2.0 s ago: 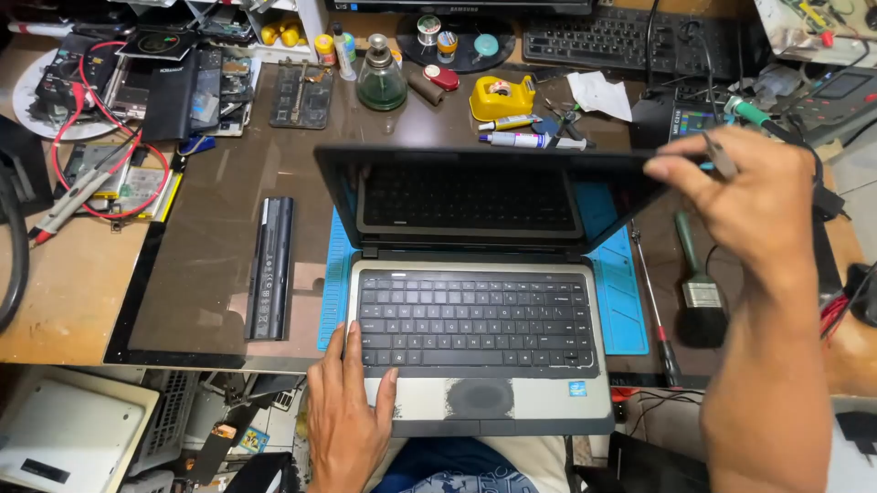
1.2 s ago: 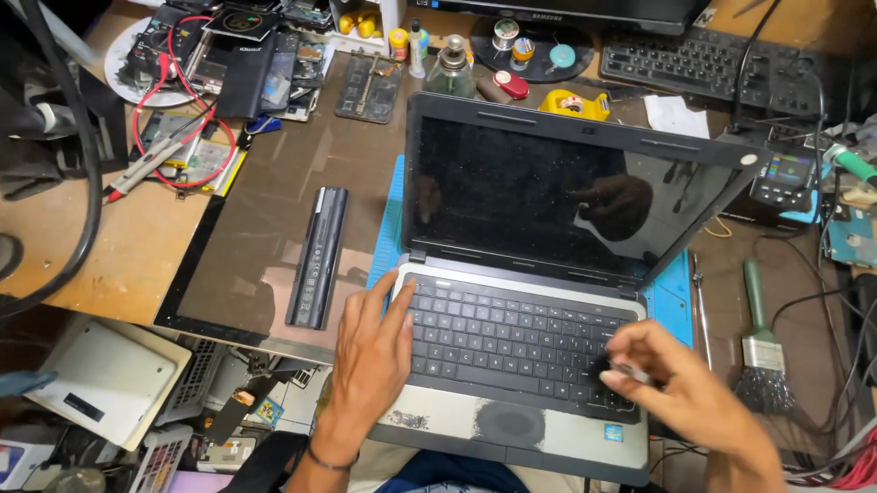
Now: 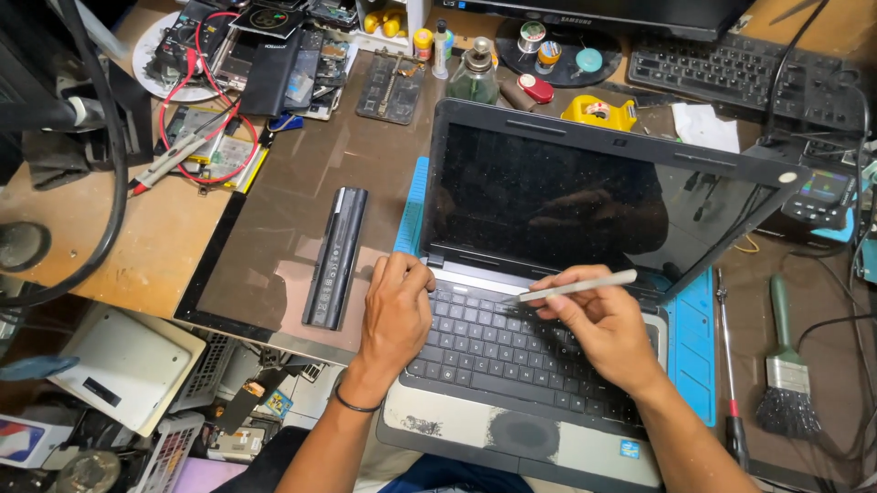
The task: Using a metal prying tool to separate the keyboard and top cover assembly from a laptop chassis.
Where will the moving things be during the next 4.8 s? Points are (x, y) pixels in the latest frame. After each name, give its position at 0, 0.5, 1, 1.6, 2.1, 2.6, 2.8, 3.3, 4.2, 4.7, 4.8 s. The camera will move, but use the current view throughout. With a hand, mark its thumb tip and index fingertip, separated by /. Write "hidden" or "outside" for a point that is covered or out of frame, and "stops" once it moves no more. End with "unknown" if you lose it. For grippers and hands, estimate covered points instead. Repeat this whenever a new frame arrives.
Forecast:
metal tweezers: (567, 288) (555, 310) (548, 297) (544, 297) (538, 326) (536, 327) (542, 314) (545, 305) (540, 309) (550, 292) (548, 294)
right hand: (553, 298)/(553, 281) (530, 314)/(531, 298) (523, 304)/(526, 291) (521, 304)/(524, 292) (512, 325)/(508, 314) (509, 322)/(507, 313) (516, 310)/(512, 303) (519, 308)/(519, 294) (517, 313)/(512, 299) (525, 297)/(524, 288) (525, 297)/(522, 286)

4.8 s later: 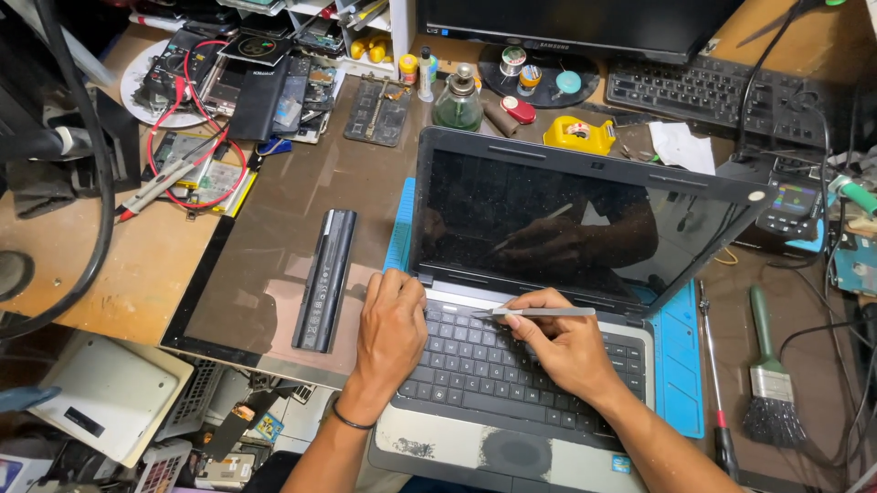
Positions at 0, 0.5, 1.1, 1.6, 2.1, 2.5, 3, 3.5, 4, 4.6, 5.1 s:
metal tweezers: (534, 312) (521, 348) (527, 332) (521, 346) (520, 346) (528, 320) (527, 330) (532, 294) (531, 292) (532, 298) (533, 309)
left hand: (411, 295)/(419, 313) (407, 299)/(415, 309) (406, 298)/(415, 308) (407, 299)/(415, 308) (408, 298)/(414, 308) (412, 295)/(418, 313) (413, 293)/(419, 313) (412, 294)/(418, 314) (442, 312)/(460, 323) (449, 310)/(459, 322) (436, 306)/(446, 323)
right hand: (512, 316)/(509, 305) (498, 347)/(494, 338) (503, 337)/(499, 324) (501, 345)/(497, 338) (500, 344)/(494, 339) (505, 319)/(503, 311) (503, 328)/(500, 322) (511, 300)/(510, 295) (510, 298)/(508, 295) (512, 306)/(512, 298) (509, 315)/(507, 305)

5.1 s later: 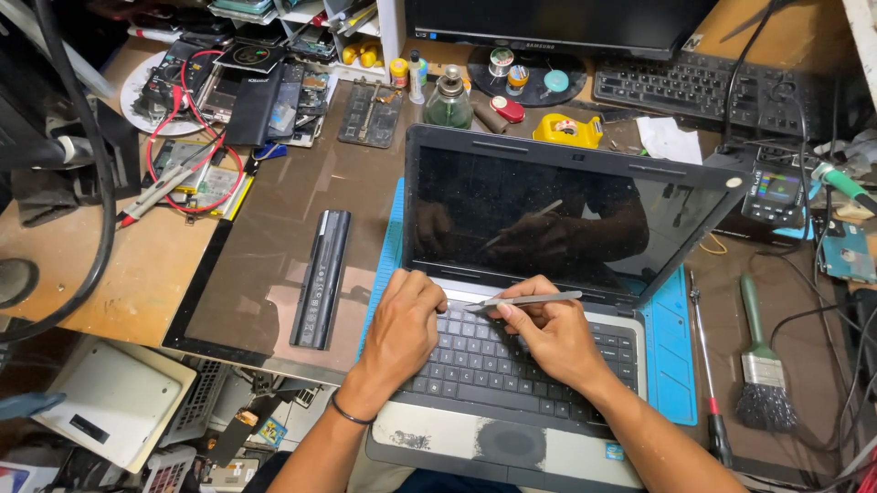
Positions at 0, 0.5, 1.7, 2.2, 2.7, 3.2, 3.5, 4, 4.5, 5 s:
metal tweezers: (523, 300) (517, 312) (513, 316) (507, 337) (514, 324) (516, 328) (516, 328) (511, 336) (514, 317) (520, 328)
right hand: (501, 306)/(499, 297) (496, 315)/(494, 307) (490, 316)/(490, 309) (485, 331)/(479, 331) (491, 321)/(488, 317) (491, 320)/(489, 323) (490, 322)/(487, 323) (490, 329)/(482, 331) (495, 320)/(488, 317) (493, 322)/(491, 322)

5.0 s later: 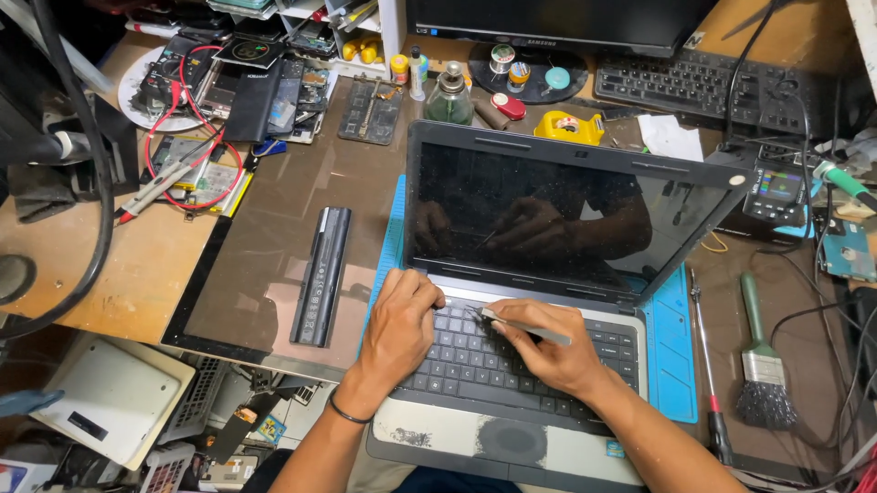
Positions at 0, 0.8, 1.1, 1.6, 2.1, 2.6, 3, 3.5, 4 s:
metal tweezers: (521, 326) (510, 320) (509, 338) (502, 344) (519, 317) (522, 303) (517, 300) (515, 304) (508, 327)
right hand: (494, 319)/(492, 320) (494, 318)/(489, 315) (489, 327)/(483, 329) (489, 329)/(481, 331) (501, 311)/(496, 305) (503, 306)/(501, 293) (499, 302)/(495, 293) (499, 308)/(495, 299) (495, 322)/(488, 318)

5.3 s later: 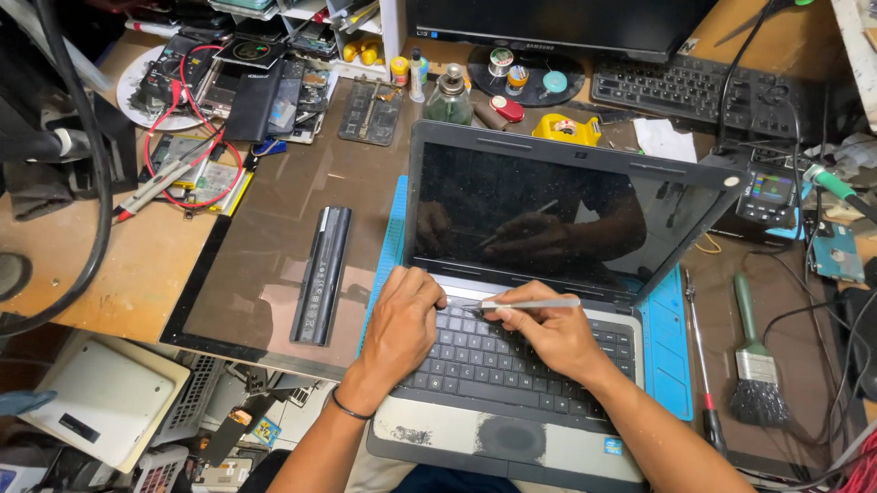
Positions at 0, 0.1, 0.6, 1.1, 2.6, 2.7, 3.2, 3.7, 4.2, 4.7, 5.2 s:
gray and black laptop: (518, 301) (518, 301) (518, 301) (518, 301) (531, 336) (531, 327) (519, 313) (518, 297) (521, 291) (520, 301) (520, 301)
metal tweezers: (521, 304) (523, 296) (525, 298) (706, 326) (659, 350) stops
silver pen-shaped prying knife: hidden hidden hidden hidden hidden hidden (856, 370) (651, 432) (634, 408) (632, 362) (539, 293)
left hand: (428, 299)/(439, 312) (428, 298)/(439, 312) (430, 298)/(437, 314) (409, 234)/(415, 203) (404, 282)/(430, 276) (402, 277)/(429, 271) (404, 247)/(430, 244) (419, 171)/(435, 182) (441, 124)/(441, 106) (407, 282)/(425, 277) (388, 293)/(408, 284)
right hand: (502, 312)/(497, 303) (502, 305)/(496, 294) (502, 305)/(498, 294) (677, 350)/(686, 331) (646, 213)/(639, 222) (645, 212)/(640, 217) outside (644, 440)/(640, 415) (632, 432)/(625, 408) (628, 387)/(621, 356) (521, 305)/(516, 297)

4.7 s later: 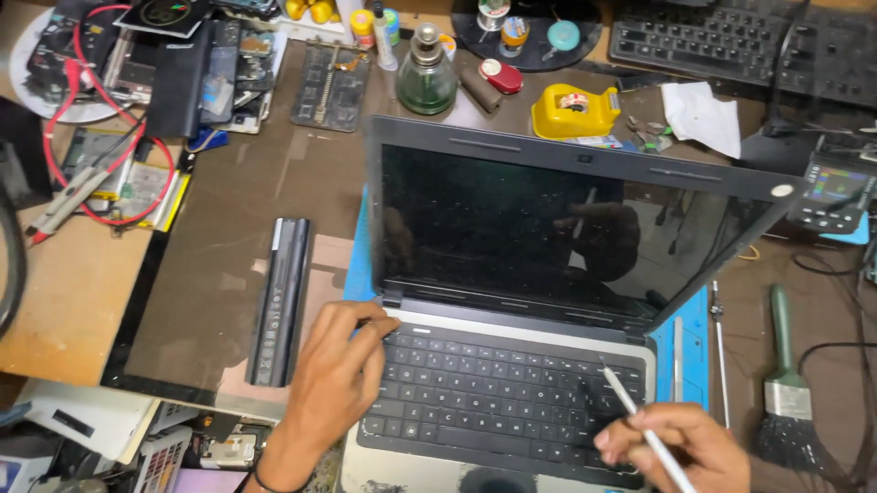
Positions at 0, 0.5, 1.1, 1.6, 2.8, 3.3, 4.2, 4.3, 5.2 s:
silver pen-shaped prying knife: (647, 431) (535, 344) (510, 370) (515, 352) (438, 379) (437, 380) (447, 332) stops
left hand: (371, 332)/(394, 325) (350, 342)/(374, 331) (352, 342)/(374, 338) (355, 333)/(371, 337) (357, 327)/(373, 335) (355, 330)/(373, 336) stops
right hand: (639, 461)/(633, 424) (511, 359)/(507, 345) (476, 368)/(472, 360) (483, 359)/(479, 347) (411, 377)/(399, 364) (405, 376)/(399, 365) (420, 342)/(414, 352) (421, 335)/(416, 348) (417, 342)/(411, 347)

